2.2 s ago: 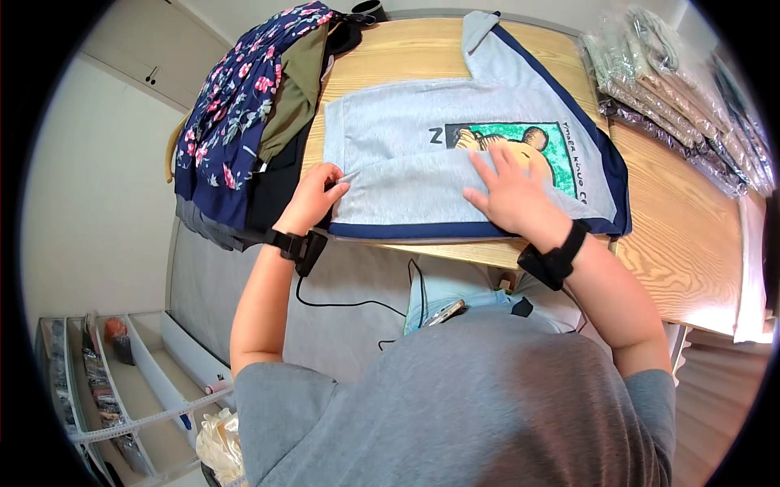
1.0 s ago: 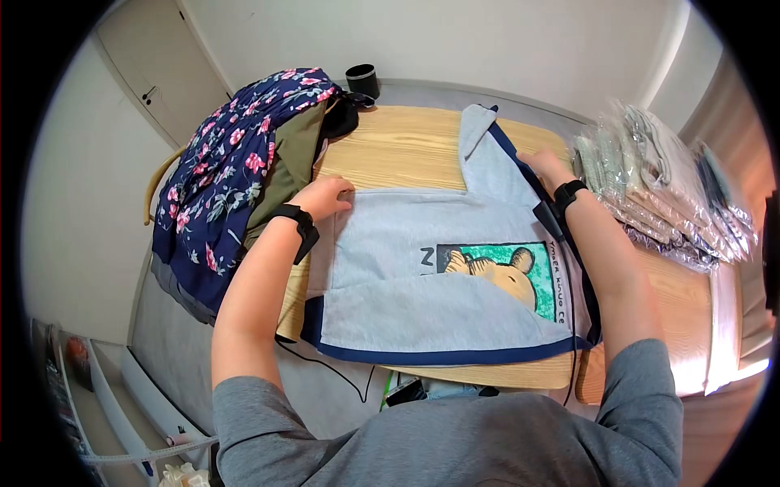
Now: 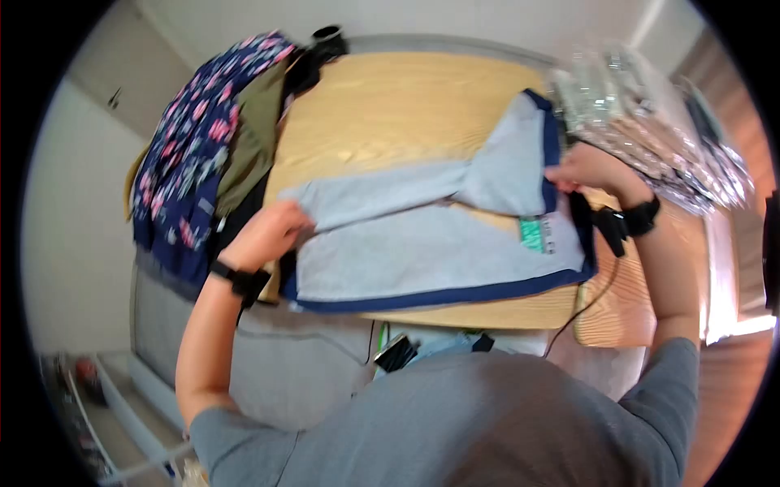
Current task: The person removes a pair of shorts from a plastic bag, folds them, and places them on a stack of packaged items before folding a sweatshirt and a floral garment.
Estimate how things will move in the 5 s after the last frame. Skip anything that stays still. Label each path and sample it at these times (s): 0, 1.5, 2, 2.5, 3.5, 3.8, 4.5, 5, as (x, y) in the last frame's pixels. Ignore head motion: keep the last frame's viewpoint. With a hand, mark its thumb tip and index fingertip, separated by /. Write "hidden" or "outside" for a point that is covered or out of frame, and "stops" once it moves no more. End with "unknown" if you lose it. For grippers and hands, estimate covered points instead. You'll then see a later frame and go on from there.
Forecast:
grey and navy collared sweatshirt: (436, 231) (466, 224) (471, 230) (476, 246) (444, 234) (444, 235) (425, 225) (463, 236)
left hand: (296, 229)/(309, 224) (417, 281)/(442, 265) (471, 376)/(510, 357) (536, 391)/(559, 371) (306, 206)/(300, 185) (304, 206)/(296, 192) (306, 249)/(307, 211) (536, 197)/(539, 187)
right hand: (550, 170)/(567, 182) (558, 173)/(564, 159) (561, 162)/(553, 147) (555, 167)/(548, 165) (546, 160)/(560, 174) (548, 165)/(560, 175) (612, 252)/(614, 238) (553, 257)/(549, 233)

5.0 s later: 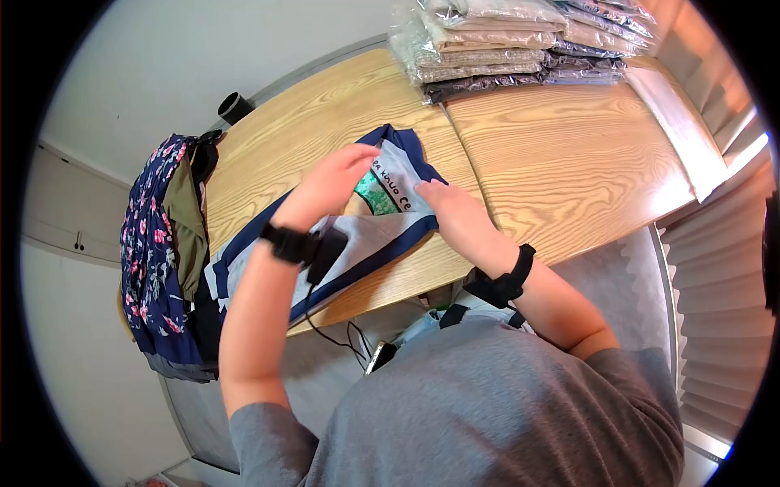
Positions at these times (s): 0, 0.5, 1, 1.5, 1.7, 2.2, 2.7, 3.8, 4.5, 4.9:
grey and navy collared sweatshirt: (347, 229) (366, 234) (362, 237) (379, 234) (352, 247) (346, 252) (353, 247) (377, 237) (379, 220) (379, 220)
left hand: (370, 163)/(378, 153) (420, 135)/(420, 131) (416, 153)/(409, 150) (232, 252)/(230, 237) (229, 291)/(229, 280) (249, 279)/(256, 289) (251, 290)/(245, 273) (250, 363)/(255, 356) (383, 374)/(387, 357) (420, 386)/(412, 369)
right hand: (438, 204)/(423, 184) (469, 190)/(474, 179) (453, 213)/(474, 210) (517, 188)/(532, 176) (398, 196)/(392, 166) (346, 259)/(335, 226) (290, 280)/(279, 258) (293, 291)/(282, 268) (304, 346)/(283, 328) (413, 372)/(411, 370)

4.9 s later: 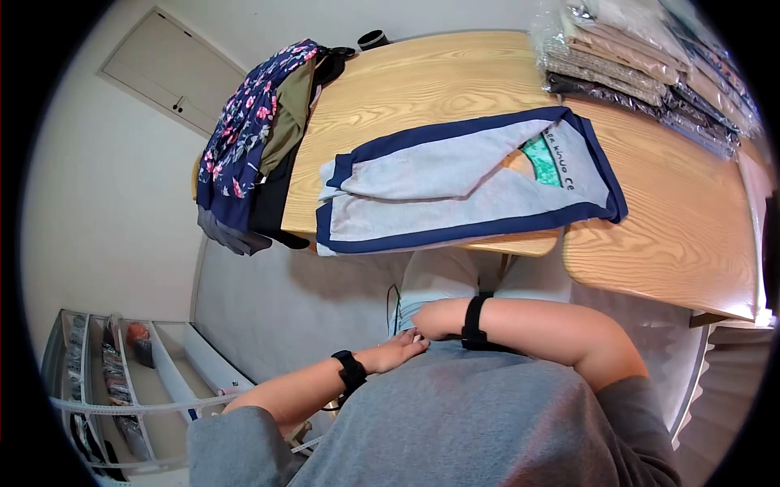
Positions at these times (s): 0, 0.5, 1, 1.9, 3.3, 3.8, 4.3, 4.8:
grey and navy collared sweatshirt: (469, 183) (469, 183) (469, 183) (469, 183) (456, 194) (458, 189) (462, 171) (494, 175)
left hand: (424, 345)/(427, 327) (453, 350)/(455, 337) (440, 351)/(444, 332) (435, 348)/(433, 338) (338, 183)/(338, 191) (333, 188)/(344, 197) (349, 143)/(355, 143) (409, 132)/(424, 136)
right hand: (426, 328)/(426, 327) (428, 325)/(426, 321) (420, 339)/(422, 336) (429, 342)/(431, 339) (390, 218)/(386, 182) (383, 221)/(382, 186) (397, 187)/(397, 170) (467, 148)/(469, 144)

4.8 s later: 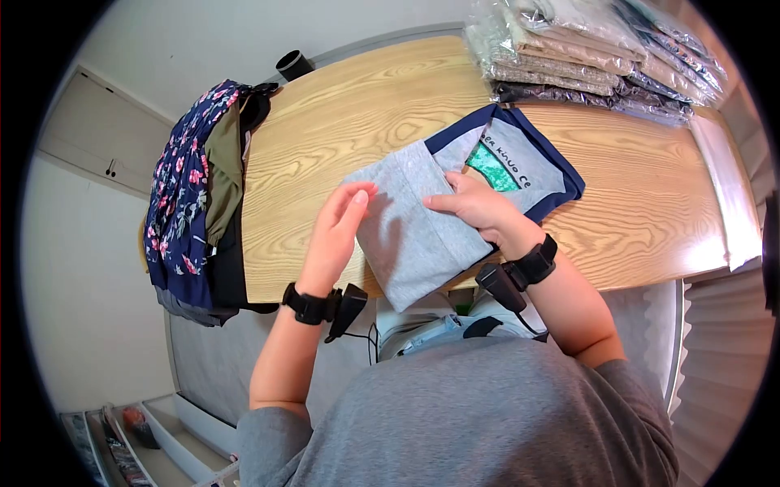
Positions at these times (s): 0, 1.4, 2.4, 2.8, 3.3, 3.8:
grey and navy collared sweatshirt: (451, 201) (394, 237) (392, 190) (401, 188) (401, 183) (427, 196)
left hand: (363, 190)/(377, 186) (331, 286)/(336, 282) (340, 214)/(351, 213) (343, 187)/(350, 199) (336, 164)/(347, 167) (339, 244)/(351, 225)
right hand: (426, 191)/(424, 182) (470, 279)/(426, 258) (450, 187)/(449, 187) (460, 165)/(463, 186) (454, 132)/(449, 137) (551, 193)/(533, 181)

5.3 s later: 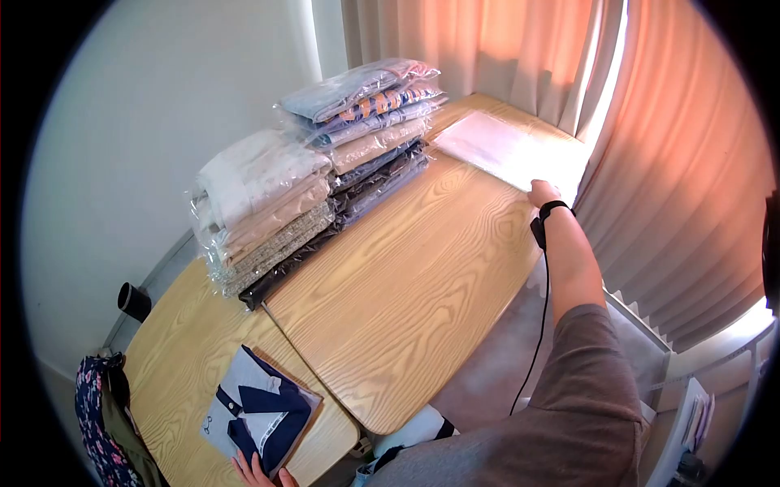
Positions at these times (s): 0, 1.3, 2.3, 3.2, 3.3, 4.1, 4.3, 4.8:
grey and navy collared sweatshirt: (260, 412) (210, 484) (250, 425) (260, 386) (263, 376) (289, 433) (278, 450) (275, 462)
clear plastic bag: (506, 152) (229, 391) (227, 455) (223, 432) (222, 428) (205, 403) (207, 405) (198, 398)
left hand: (283, 472)/(254, 456) outside/(218, 467) outside/(199, 486) (213, 481)/(199, 464) (212, 476)/(198, 459) (258, 466)/(233, 448) (236, 464)/(214, 441) (223, 472)/(204, 444)
right hand: (530, 190)/(532, 185) (222, 483)/(229, 475) (282, 414)/(285, 391) (286, 365)/(273, 355) (292, 354)/(276, 345) (337, 395)/(299, 402) (313, 414)/(288, 422) (288, 417)/(274, 426)

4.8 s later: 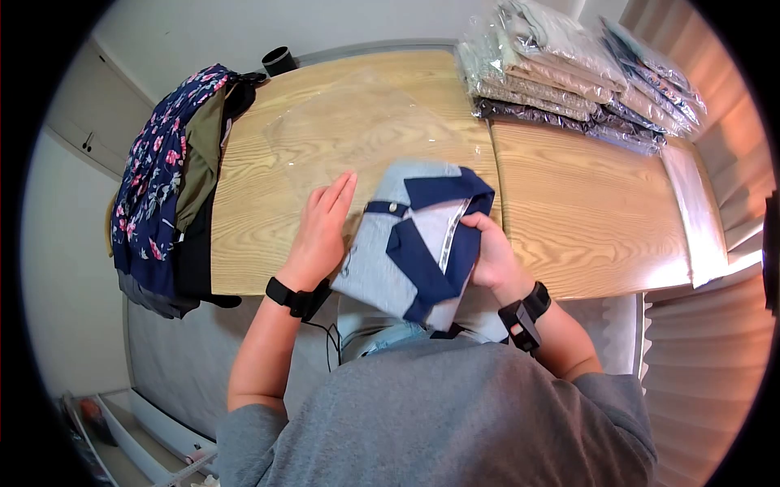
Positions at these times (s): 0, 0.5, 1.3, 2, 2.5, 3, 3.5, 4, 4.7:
grey and navy collared sweatshirt: (414, 243) (406, 206) (377, 192) (315, 145) (316, 140) (321, 138) (355, 154) (368, 175) (368, 175)
clear plastic bag: (363, 140) (357, 159) (348, 165) (332, 195) (344, 191) (352, 188) (379, 213) (385, 235) (404, 224)
left hand: (331, 218)/(352, 175) (336, 232)/(356, 188) (423, 260)/(395, 221) (379, 318)/(377, 278) (348, 325)/(350, 298) (267, 179)/(273, 200) (300, 204)/(293, 216) (338, 310)/(335, 264) (372, 314)/(368, 315)
right hand: (465, 215)/(437, 213) (441, 197)/(417, 187) (411, 187)/(391, 181) (331, 150)/(323, 154) (342, 207)/(340, 209) (385, 115)/(398, 127) (432, 160)/(444, 170) (485, 206)/(478, 204) (363, 254)/(366, 212)

